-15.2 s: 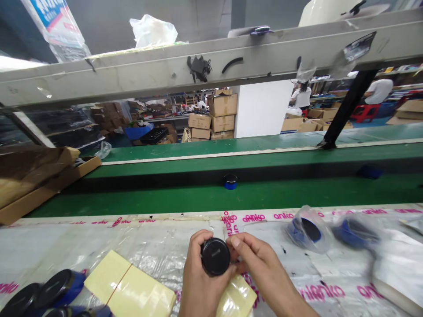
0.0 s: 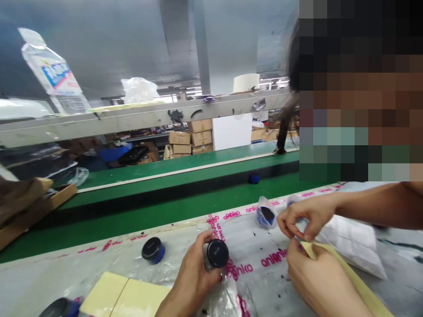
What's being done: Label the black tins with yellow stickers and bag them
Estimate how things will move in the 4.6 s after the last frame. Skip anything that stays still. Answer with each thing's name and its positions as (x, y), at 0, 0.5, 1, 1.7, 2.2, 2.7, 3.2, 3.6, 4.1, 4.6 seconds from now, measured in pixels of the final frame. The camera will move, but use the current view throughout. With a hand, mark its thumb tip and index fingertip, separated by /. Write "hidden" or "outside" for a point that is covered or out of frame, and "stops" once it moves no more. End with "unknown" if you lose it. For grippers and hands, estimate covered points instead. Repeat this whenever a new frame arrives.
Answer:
round blue tin with black lid: (217, 254) (189, 246) (179, 241) (178, 236) stops
left hand: (215, 269)/(213, 234) (182, 261)/(191, 231) (171, 252)/(182, 226) (206, 263)/(203, 246) (210, 266)/(209, 252) (208, 272)/(207, 256) (209, 274)/(208, 258) stops

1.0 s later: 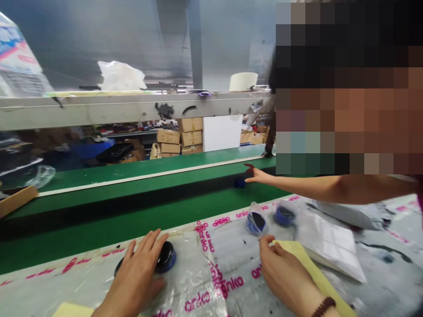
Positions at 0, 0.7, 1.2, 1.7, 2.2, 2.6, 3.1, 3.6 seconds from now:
left hand: (154, 270)/(169, 237) (196, 285)/(193, 263) (201, 289)/(199, 269) (198, 294)/(197, 274) (199, 297)/(198, 276) (199, 298)/(198, 278) stops

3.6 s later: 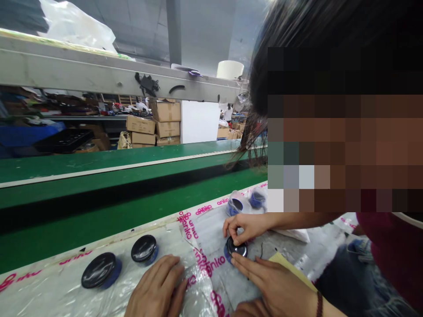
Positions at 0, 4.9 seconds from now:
round blue tin with black lid: (236, 248) (167, 250)
right hand: (255, 278)/(237, 270) (167, 260)/(159, 234)

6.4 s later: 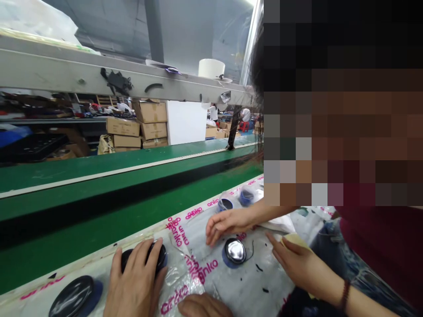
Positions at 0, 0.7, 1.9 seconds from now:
right hand: (273, 257)/(256, 255) (280, 254)/(246, 269) (269, 263)/(242, 265)

